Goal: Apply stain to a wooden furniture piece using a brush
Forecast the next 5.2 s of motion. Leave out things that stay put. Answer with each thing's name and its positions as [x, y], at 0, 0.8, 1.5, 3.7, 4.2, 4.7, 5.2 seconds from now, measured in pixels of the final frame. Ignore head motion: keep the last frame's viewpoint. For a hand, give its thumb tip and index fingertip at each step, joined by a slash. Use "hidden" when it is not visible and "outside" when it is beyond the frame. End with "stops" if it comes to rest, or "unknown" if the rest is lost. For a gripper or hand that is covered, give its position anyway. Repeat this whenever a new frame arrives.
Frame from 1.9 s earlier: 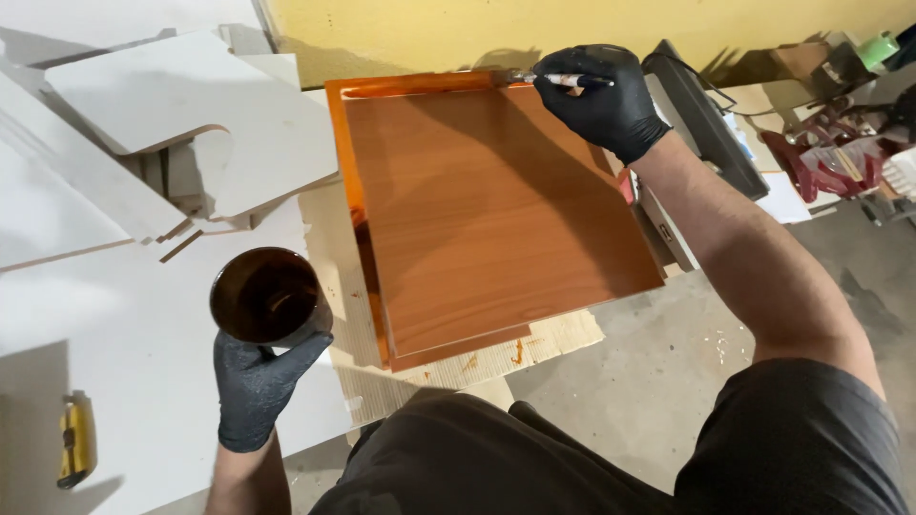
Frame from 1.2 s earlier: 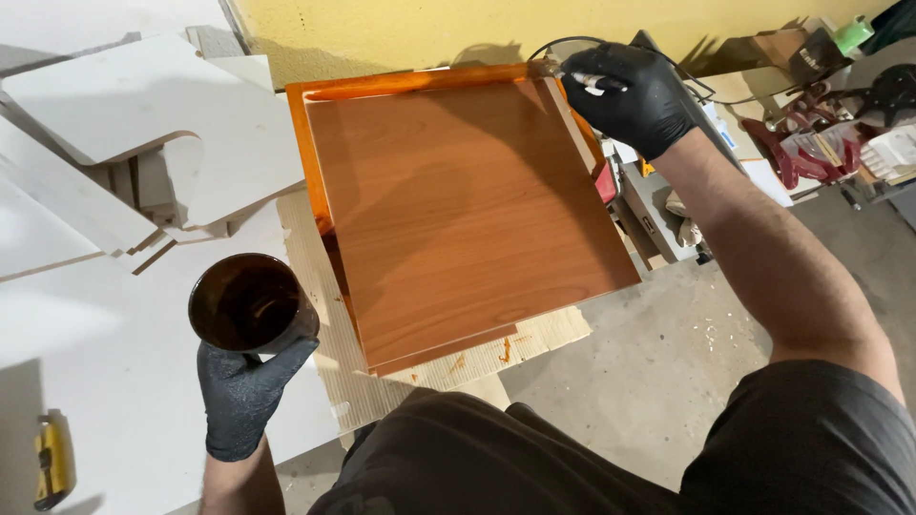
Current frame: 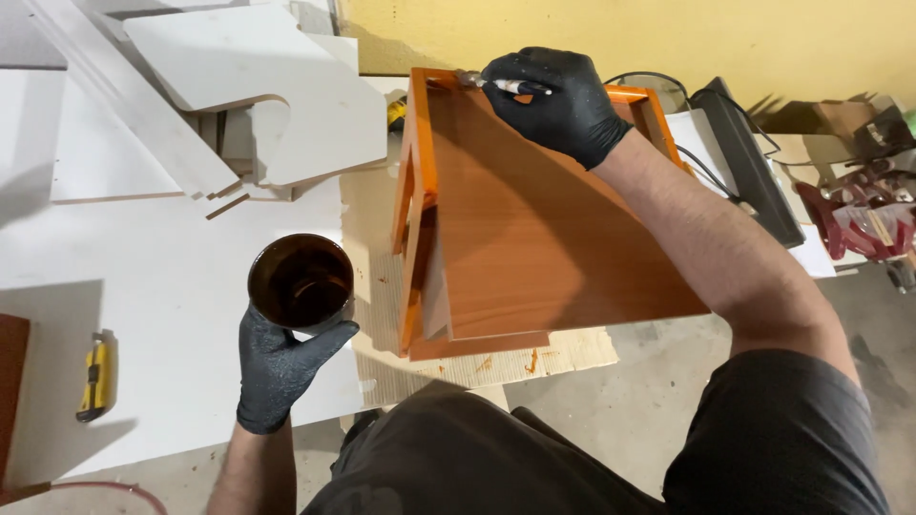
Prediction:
paintbrush with white and blue handle: [504, 84] [476, 80] [571, 79] [649, 61] [651, 63] [667, 108] [670, 102]
left hand: [353, 325]/[319, 274] [348, 328]/[309, 277] [357, 329]/[327, 281] [342, 325]/[320, 285] [347, 324]/[325, 280] [351, 324]/[332, 281] [354, 323]/[337, 284]
right hand: [489, 77]/[485, 78] [462, 78]/[459, 75] [555, 78]/[558, 77] [638, 65]/[664, 76] [644, 71]/[659, 62] [662, 111]/[677, 108] [654, 106]/[676, 94]

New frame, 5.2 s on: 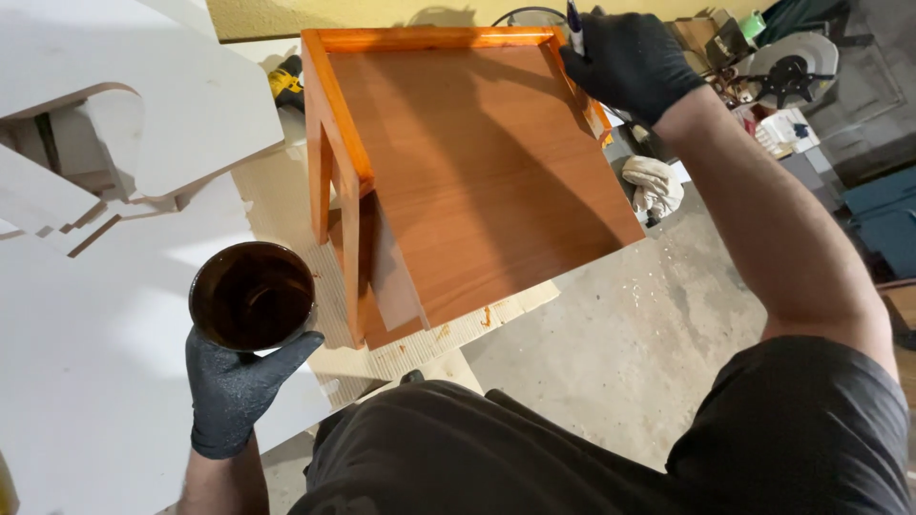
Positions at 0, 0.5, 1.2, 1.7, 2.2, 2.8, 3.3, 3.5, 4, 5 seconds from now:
paintbrush with white and blue handle: [578, 42] [567, 32] [602, 62] [599, 86] [607, 102] [599, 50] [589, 20] [584, 12] [592, 17] [632, 59]
left hand: [315, 337]/[283, 301] [311, 340]/[275, 300] [325, 332]/[293, 291] [320, 334]/[283, 287] [325, 328]/[291, 287] [327, 326]/[294, 286] [324, 327]/[290, 288] [326, 325]/[292, 286] stops
right hand: [565, 47]/[582, 32] [556, 33]/[574, 24] [595, 67]/[610, 63] [598, 78]/[615, 93] [600, 102]/[619, 108] [596, 51]/[612, 52] [580, 19]/[594, 21] [571, 15]/[591, 11] [584, 6]/[606, 23] [620, 52]/[642, 72]

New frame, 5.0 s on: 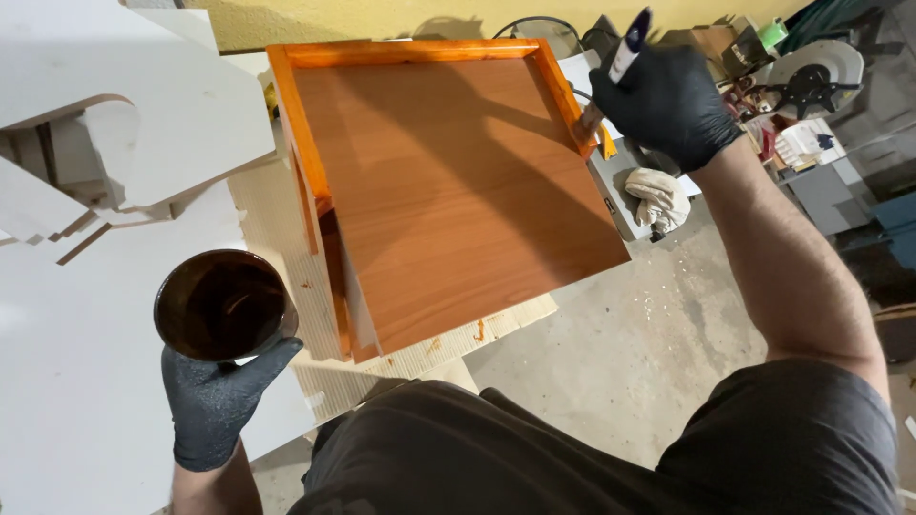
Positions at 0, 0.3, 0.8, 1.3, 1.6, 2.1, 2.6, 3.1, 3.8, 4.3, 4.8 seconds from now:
dark cup of wood stain: [226, 308] [219, 309] [227, 307] [222, 310] [225, 301] [224, 296] [226, 325] [265, 359] [318, 272] [344, 239] [348, 237]
paintbrush with white and blue handle: [615, 74] [625, 74] [563, 12] [526, 14] [531, 27] [513, 37] [409, 35] [331, 33] [393, 13] [398, 31] [400, 35]
left hand: [293, 342]/[251, 299] [291, 344]/[246, 298] [293, 340]/[255, 298] [288, 341]/[234, 289] [287, 333]/[231, 278] [285, 329]/[235, 288] [293, 348]/[210, 301] [340, 368]/[255, 340] [395, 288]/[330, 271] [417, 244]/[336, 237] [421, 237]/[345, 235]
right hand: [603, 68]/[627, 89] [610, 71]/[631, 92] [550, 14]/[573, 16] [515, 23]/[535, 15] [519, 40]/[532, 39] [499, 45]/[501, 39] [396, 49]/[395, 46] [324, 54]/[313, 46] [387, 33]/[375, 20] [394, 53]/[379, 43] [398, 47]/[383, 42]

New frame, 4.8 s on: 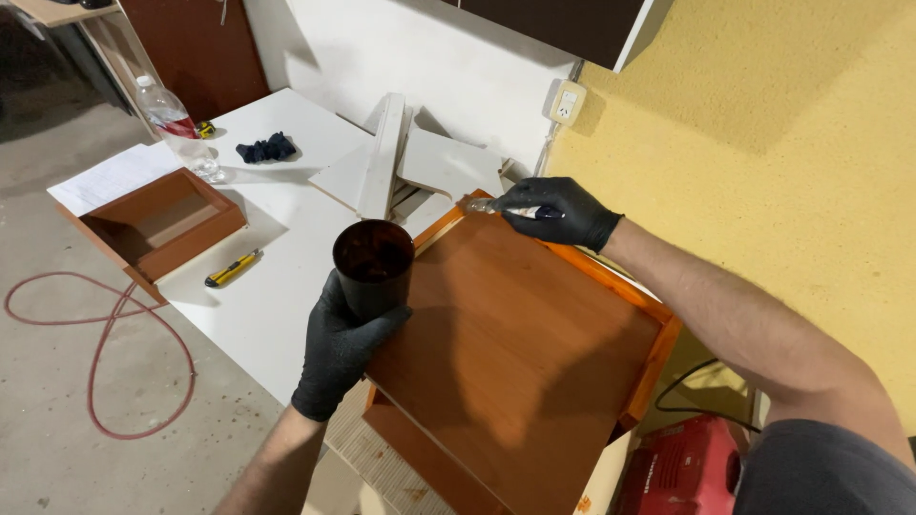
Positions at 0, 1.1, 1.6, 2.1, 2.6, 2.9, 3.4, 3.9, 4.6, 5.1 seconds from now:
paintbrush with white and blue handle: [514, 210] [509, 219] [487, 234] [477, 247] [477, 247] [473, 253] [467, 261] [469, 255] [507, 211] [509, 203]
right hand: [508, 216]/[499, 205] [502, 225]/[493, 213] [483, 244]/[473, 232] [472, 252]/[461, 239] [472, 255]/[460, 243] [467, 261]/[455, 248] [456, 268]/[443, 256] [462, 259]/[449, 246] [504, 223]/[492, 208] [505, 219]/[496, 203]

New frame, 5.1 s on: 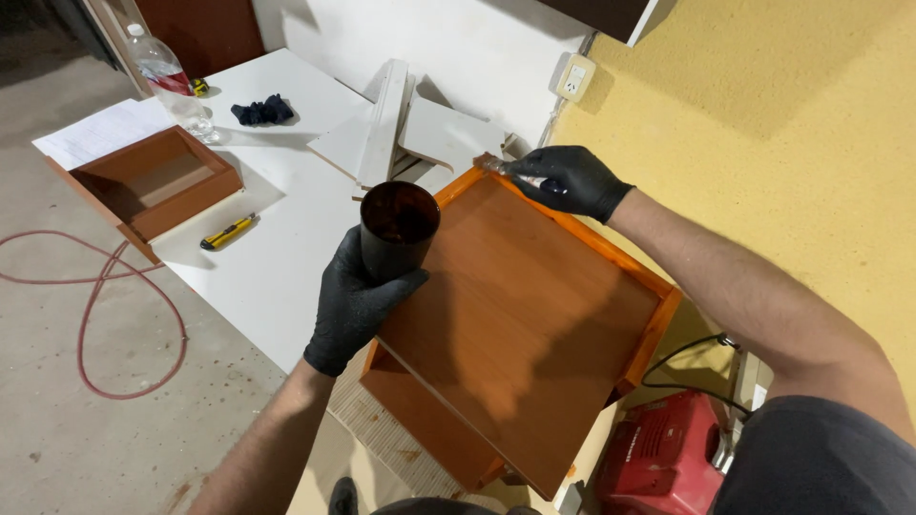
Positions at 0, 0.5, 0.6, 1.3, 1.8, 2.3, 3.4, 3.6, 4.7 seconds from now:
dark cup of wood stain: [398, 227] [398, 227] [400, 227] [402, 228] [401, 228] [399, 228] [404, 226] [404, 226] [279, 202]
paintbrush with white and blue handle: [521, 175] [494, 208] [493, 209] [488, 209] [514, 179] [484, 218] [509, 184] [511, 182] [505, 176]
left hand: [423, 275]/[389, 231] [425, 272]/[387, 229] [426, 273]/[387, 228] [428, 273]/[386, 225] [427, 272]/[387, 228] [426, 274]/[387, 230] [426, 275]/[387, 226] [425, 275]/[391, 227] [272, 250]/[287, 202]
right hand: [515, 190]/[508, 174] [486, 218]/[476, 204] [485, 219]/[475, 205] [483, 215]/[473, 201] [506, 192]/[494, 178] [471, 227]/[459, 212] [512, 193]/[496, 173] [513, 189]/[496, 170] [501, 179]/[499, 168]

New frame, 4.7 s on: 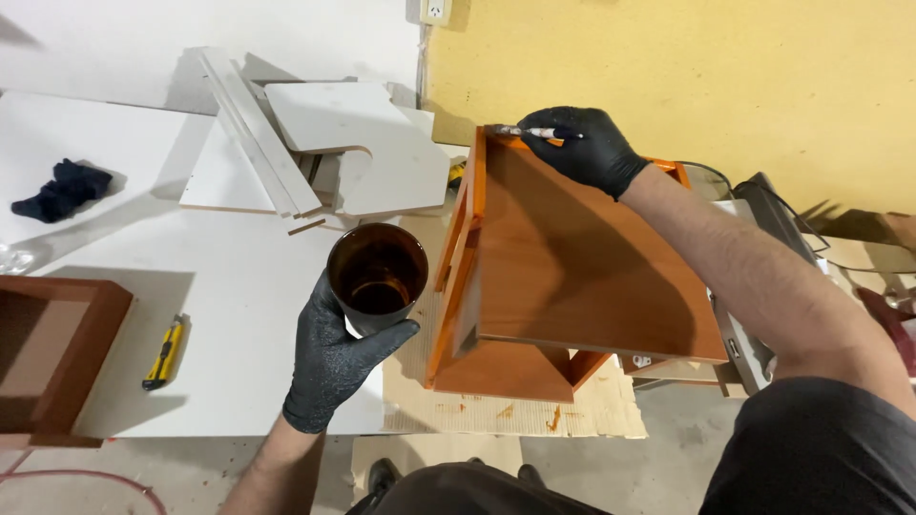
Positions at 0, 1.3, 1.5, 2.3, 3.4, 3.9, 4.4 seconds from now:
dark cup of wood stain: [378, 276] [436, 252] [434, 251] [429, 250] [475, 264] [451, 373] [545, 480]
paintbrush with white and blue handle: [532, 132] [656, 166] [653, 157] [649, 153] [880, 329] [783, 288] [789, 347]
left hand: [410, 325]/[384, 271] [449, 305]/[429, 217] [445, 304]/[422, 213] [440, 304]/[420, 220] [493, 319]/[472, 239] [457, 368]/[461, 335] [592, 482]/[556, 469]
right hand: [527, 135]/[524, 126] [665, 169]/[673, 170] [660, 164]/[673, 168] [647, 156]/[666, 161] [887, 318]/[886, 321] [776, 292]/[792, 305] [810, 353]/[795, 344]

